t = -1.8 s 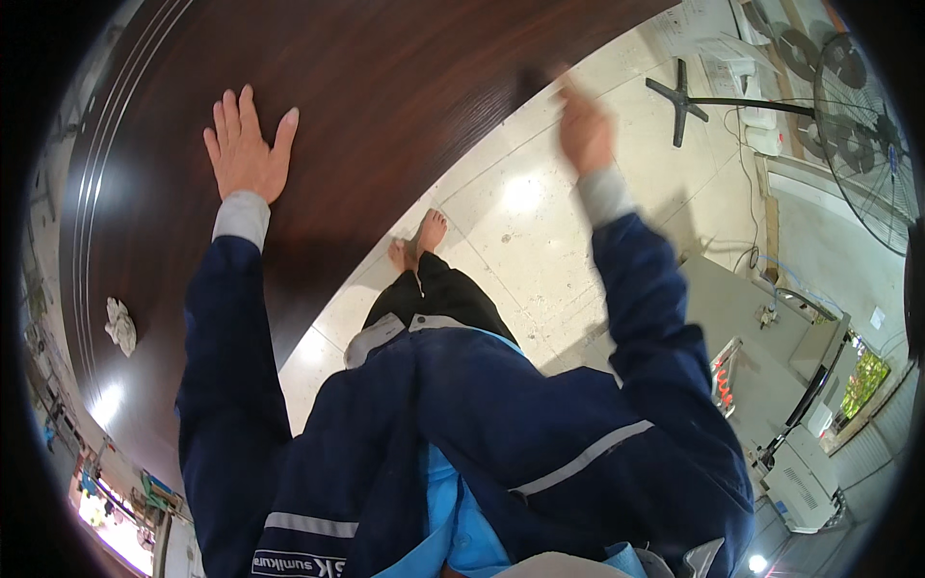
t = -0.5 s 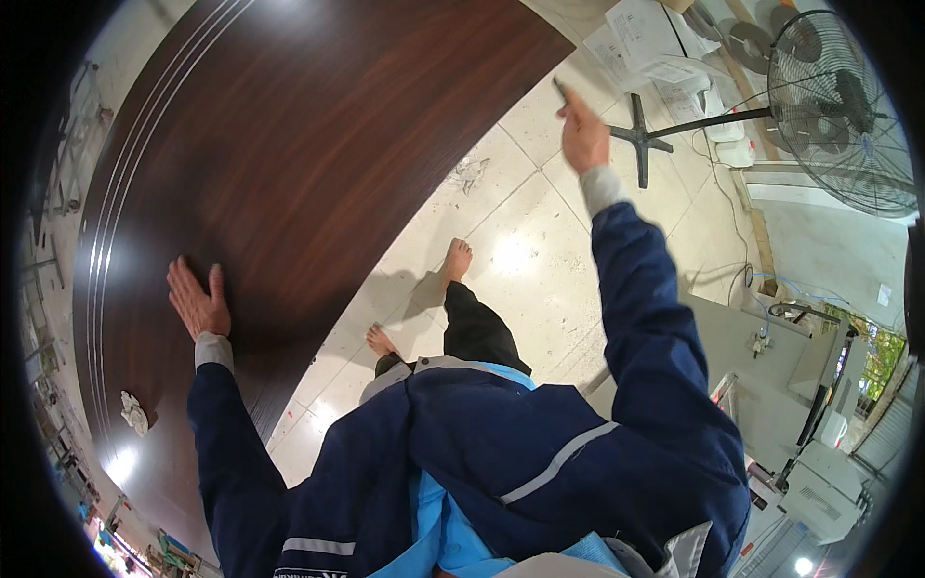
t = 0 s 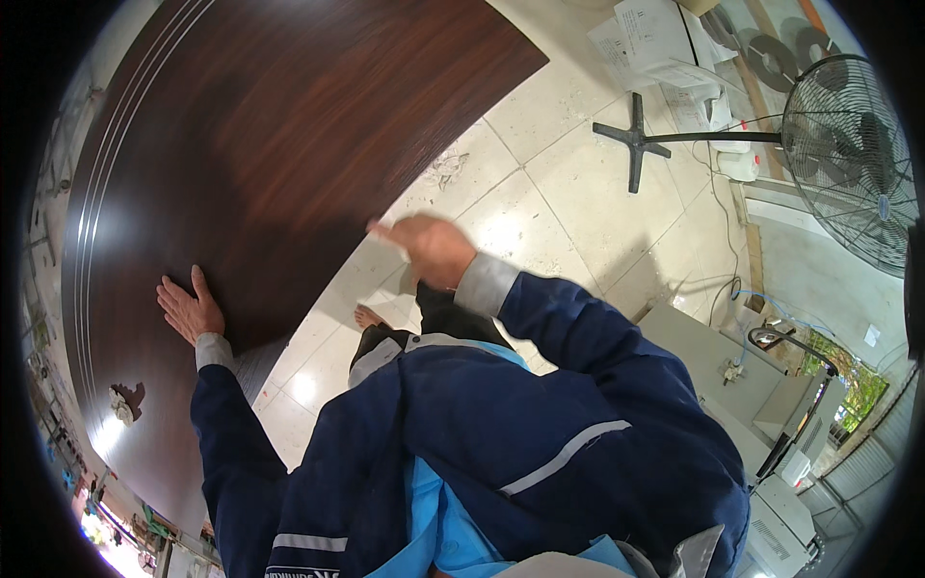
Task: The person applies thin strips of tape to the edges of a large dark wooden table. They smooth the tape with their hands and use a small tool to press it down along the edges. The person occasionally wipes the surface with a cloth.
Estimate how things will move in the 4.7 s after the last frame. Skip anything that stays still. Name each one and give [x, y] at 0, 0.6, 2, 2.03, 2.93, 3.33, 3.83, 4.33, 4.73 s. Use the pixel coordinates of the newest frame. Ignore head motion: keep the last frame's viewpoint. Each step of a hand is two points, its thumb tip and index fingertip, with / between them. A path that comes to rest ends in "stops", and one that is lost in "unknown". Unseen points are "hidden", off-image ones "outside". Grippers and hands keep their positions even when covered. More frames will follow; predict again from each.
small flat metal blade: [373, 225] [516, 71] hidden hidden [487, 225] [366, 224] [338, 261] [302, 292] [434, 132]
right hand: [428, 216]/[399, 194] [526, 101]/[504, 78] [353, 314]/[347, 296] [372, 287]/[366, 268] [488, 234]/[488, 228] [381, 229]/[373, 221] [375, 237]/[367, 232] [338, 273]/[332, 273] [430, 145]/[433, 140]

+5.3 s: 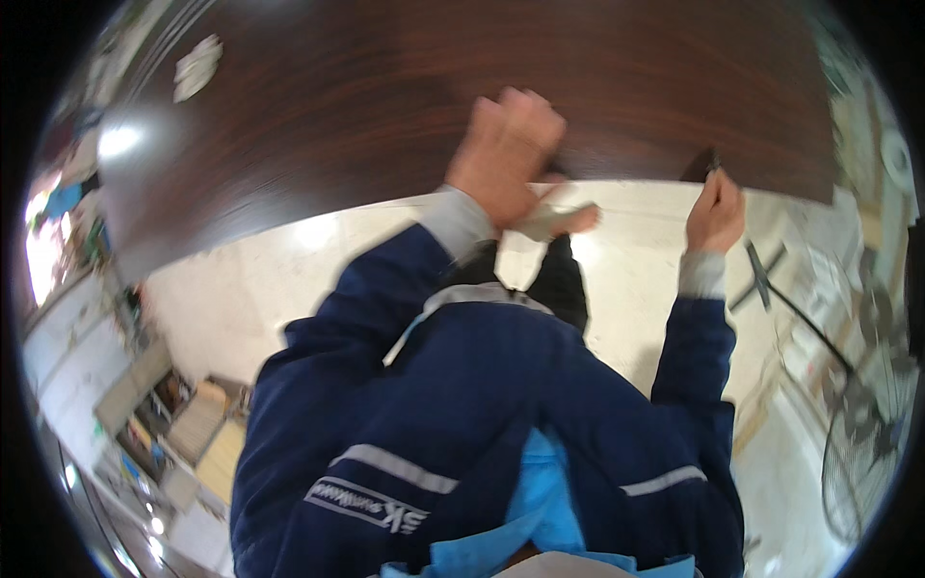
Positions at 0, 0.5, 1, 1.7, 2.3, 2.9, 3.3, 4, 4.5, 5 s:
crumpled white cloth: [197, 68] [197, 68] [197, 68] [162, 179] [575, 37] [823, 178] [741, 55] [762, 35] stops
small flat metal blade: [714, 162] [735, 174] [702, 153] [710, 178] [679, 305] [721, 328] [792, 232] [797, 240] [819, 197] [810, 106]
left hand: [553, 174]/[543, 114] [290, 180]/[250, 177] [382, 129]/[345, 82] [178, 160]/[169, 157] [556, 80]/[582, 44] [801, 191]/[817, 183] [725, 77]/[738, 57] [791, 215]/[807, 190] [820, 194]/[822, 186] [797, 106]/[797, 103]
right hand: [708, 180]/[710, 173] [726, 174]/[728, 172] [702, 159]/[699, 160] [707, 182]/[703, 185] [681, 304]/[671, 301] [719, 326]/[717, 317] [790, 243]/[792, 233] [795, 244]/[785, 236] [818, 206]/[818, 199] [821, 120]/[817, 113]

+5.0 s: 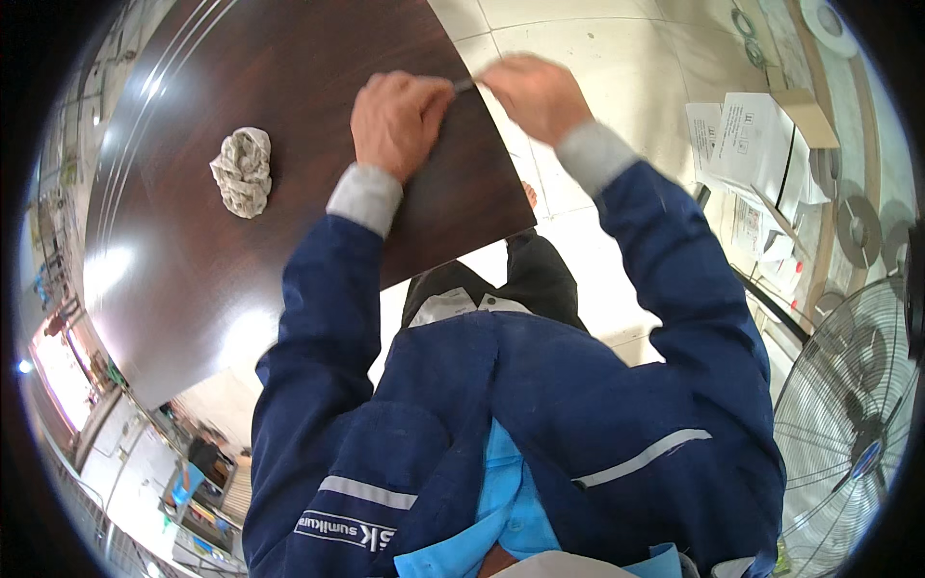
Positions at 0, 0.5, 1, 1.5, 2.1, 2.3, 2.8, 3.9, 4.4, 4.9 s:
small flat metal blade: [464, 85] [515, 183] [525, 230] [545, 212] [543, 198] [541, 197] [539, 193] [513, 225] [535, 192] [618, 204]
left hand: [439, 109]/[439, 103] [500, 195]/[504, 191] [512, 226]/[514, 221] [526, 202]/[530, 186] [564, 189]/[531, 172] [557, 183]/[525, 167] [554, 183]/[554, 148] [343, 285]/[312, 222] [321, 279]/[294, 227] [316, 266]/[295, 221]
right hand: [492, 90]/[484, 84] [541, 187]/[533, 179] [553, 240]/[549, 227] [546, 234]/[547, 234] [538, 215]/[525, 221] [539, 213]/[526, 222] [535, 219]/[525, 220] [521, 260]/[521, 228] [517, 246]/[516, 216] [577, 217]/[585, 193]

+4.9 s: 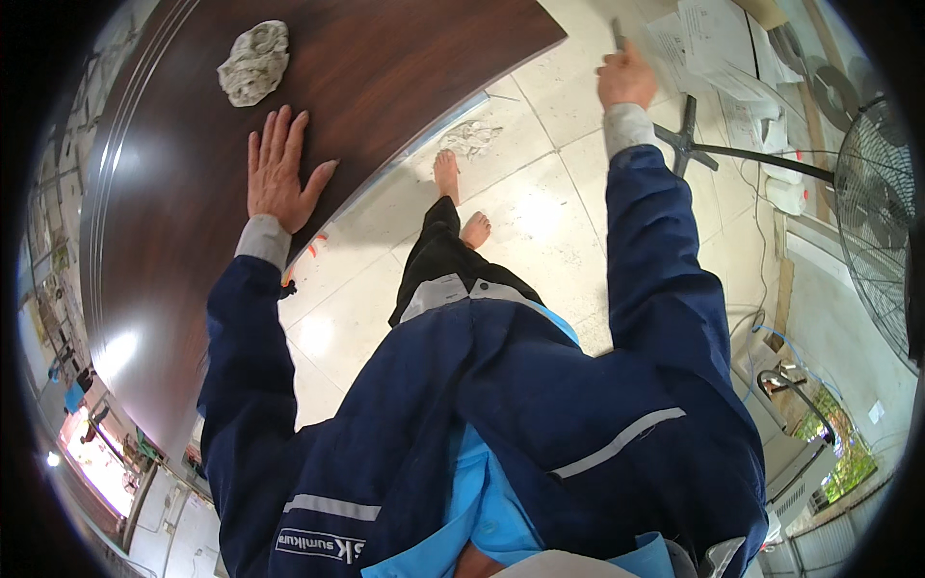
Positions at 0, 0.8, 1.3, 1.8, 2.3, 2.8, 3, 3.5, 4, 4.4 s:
small flat metal blade: [619, 35] [606, 127] outside outside outside outside [540, 31] [543, 35] [545, 40] [547, 51]
left hand: [327, 160]/[302, 111] [393, 113]/[347, 77] [579, 35]/outside outside outside [479, 2]/outside [523, 37]/[523, 30] [468, 64]/[413, 85] [398, 87]/[358, 137] [400, 80]/[358, 129]
right hand: [587, 57]/[586, 36] [605, 142]/[600, 142] outside outside outside outside [553, 16]/[541, 16] outside [537, 4]/[510, 8] [560, 22]/[533, 36]

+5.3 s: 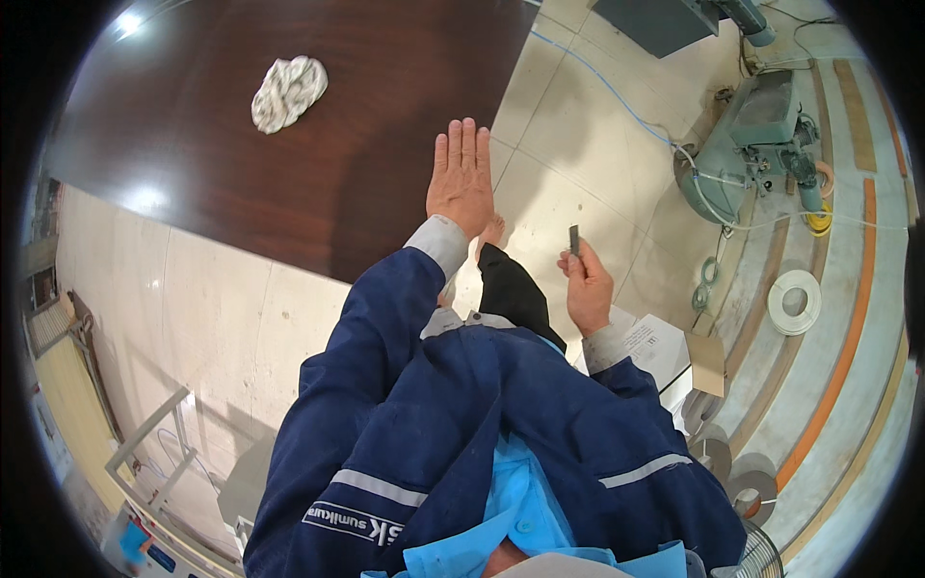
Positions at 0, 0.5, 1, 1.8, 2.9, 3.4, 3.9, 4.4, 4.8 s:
small flat metal blade: [574, 241] [548, 133] [512, 31] hidden outside [506, 45] [498, 97] [487, 87] outside
left hand: [479, 173]/[481, 130] [502, 98]/[487, 58] [372, 159]/[330, 124] [398, 159]/[347, 133] [410, 47]/[360, 33] stops
right hand: [574, 256]/[573, 236] [552, 39]/[536, 20] [535, 57]/[518, 45] [496, 278]/[462, 271] [560, 2]/outside [537, 47]/[514, 33] [534, 97]/[503, 85] [525, 97]/[496, 78] outside

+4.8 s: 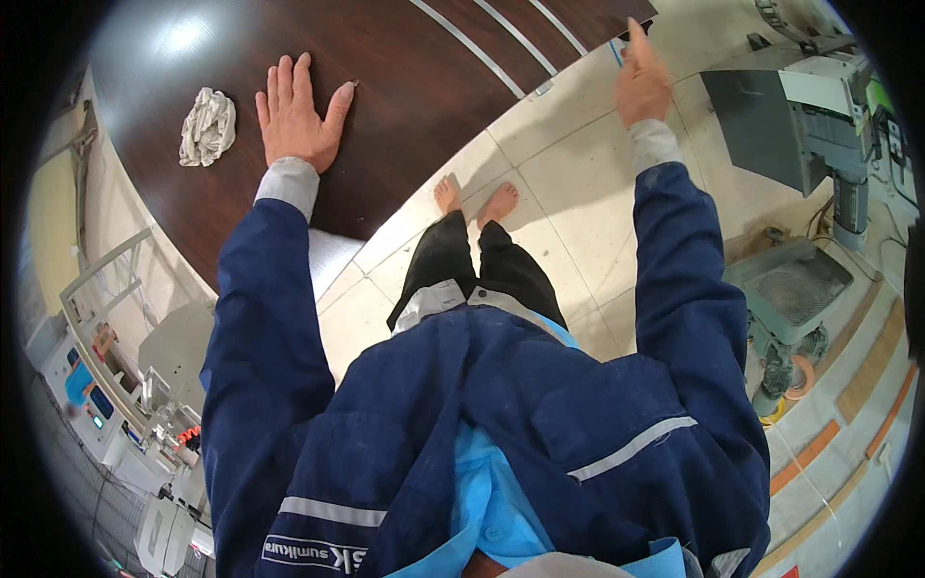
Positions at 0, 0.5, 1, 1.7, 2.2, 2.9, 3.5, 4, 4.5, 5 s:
crumpled white cloth: [207, 127] [207, 127] [207, 127] [207, 127] [207, 127] [207, 127] [207, 127] [207, 127] [403, 172] outside
small flat metal blade: [620, 48] hidden hidden [580, 242] [392, 172] [455, 260] [540, 208] [565, 242] [585, 270] [650, 36]
left hand: [349, 88]/[301, 54] [352, 90]/[319, 57] [322, 305]/[295, 271] [483, 151]/[503, 105] [335, 309]/[315, 281] [380, 237]/[388, 198] [334, 279]/[307, 241] [227, 234]/[190, 212] [417, 201]/[408, 152] outside
right hand: [617, 61]/[615, 29] [445, 183]/[425, 157] [414, 210]/[403, 185] [573, 254]/[580, 230] [414, 202]/[403, 171] [461, 270]/[464, 243] [538, 225]/[543, 204] [396, 288]/[370, 276] [580, 280]/[588, 265] [654, 72]/[657, 43]

